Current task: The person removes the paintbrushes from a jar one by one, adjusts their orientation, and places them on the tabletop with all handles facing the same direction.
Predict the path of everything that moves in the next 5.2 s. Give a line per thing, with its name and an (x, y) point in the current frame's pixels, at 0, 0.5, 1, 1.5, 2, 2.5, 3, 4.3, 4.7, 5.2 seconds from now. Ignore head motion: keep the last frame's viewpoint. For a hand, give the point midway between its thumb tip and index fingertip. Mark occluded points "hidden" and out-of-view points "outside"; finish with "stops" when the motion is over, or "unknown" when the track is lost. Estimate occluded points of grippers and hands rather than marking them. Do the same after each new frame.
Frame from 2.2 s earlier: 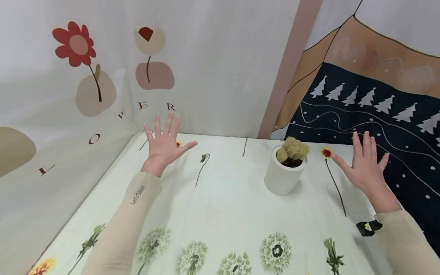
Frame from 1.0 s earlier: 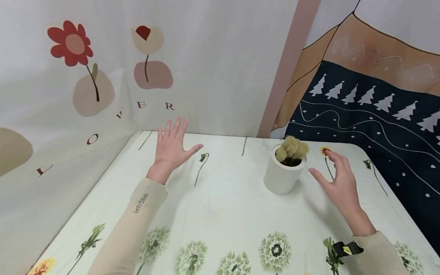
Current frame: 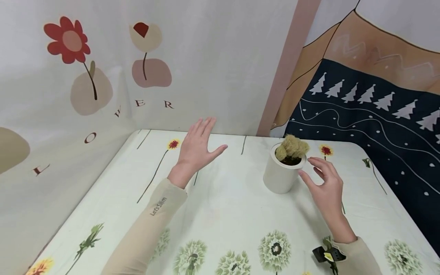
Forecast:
left hand: (214, 132) (230, 135) (244, 139) (258, 143) (266, 147) (270, 149) (274, 150) (276, 147) (276, 147) (270, 143)

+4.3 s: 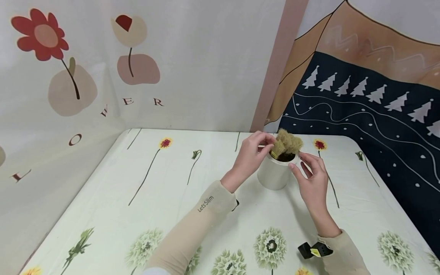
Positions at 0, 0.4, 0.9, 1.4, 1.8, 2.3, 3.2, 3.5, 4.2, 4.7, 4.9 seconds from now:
small paintbrush with orange handle: (276, 151) (278, 151) (275, 148) (268, 139) (251, 131) (238, 137) (240, 152) (239, 158) (242, 165) stops
left hand: (269, 145) (269, 145) (263, 140) (251, 121) (233, 112) (223, 117) (227, 132) (226, 139) (227, 149) (227, 148) (226, 145)

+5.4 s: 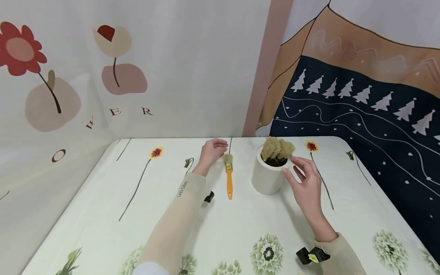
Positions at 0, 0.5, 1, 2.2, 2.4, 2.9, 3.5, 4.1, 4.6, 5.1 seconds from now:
left hand: (221, 146) (228, 141) (234, 138) (254, 145) (258, 146) (263, 148) (262, 147) (261, 149) (262, 149) (259, 142)

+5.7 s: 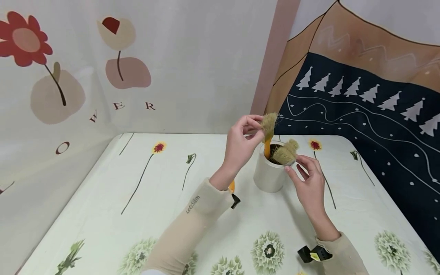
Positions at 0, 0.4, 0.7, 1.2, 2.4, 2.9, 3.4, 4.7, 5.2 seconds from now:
medium paintbrush with orange handle: (268, 135) (264, 130) (255, 127) (233, 131) (216, 147) (216, 155) (217, 163) (217, 168) (217, 168)
left hand: (256, 130) (249, 123) (238, 120) (215, 121) (200, 132) (202, 137) (205, 145) (204, 150) (204, 143)

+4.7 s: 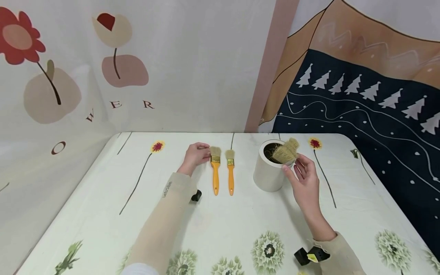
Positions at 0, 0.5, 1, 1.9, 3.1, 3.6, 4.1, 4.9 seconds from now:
left hand: (203, 149) (202, 142) (209, 136) (225, 131) (264, 143) (273, 149) stops

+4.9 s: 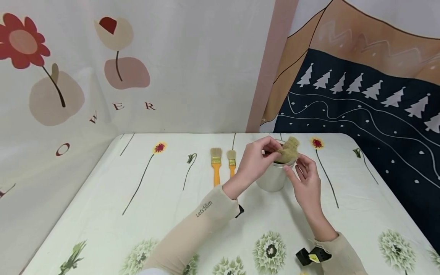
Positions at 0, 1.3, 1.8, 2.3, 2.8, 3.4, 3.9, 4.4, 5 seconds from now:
wide paintbrush with orange handle: (287, 156) (270, 134) (248, 127) (231, 130) (216, 136) (202, 142) (198, 150) (197, 159) (199, 167)
left hand: (276, 151) (255, 119) (232, 109) (213, 112) (198, 117) (185, 123) (182, 128) (183, 136) (186, 146)

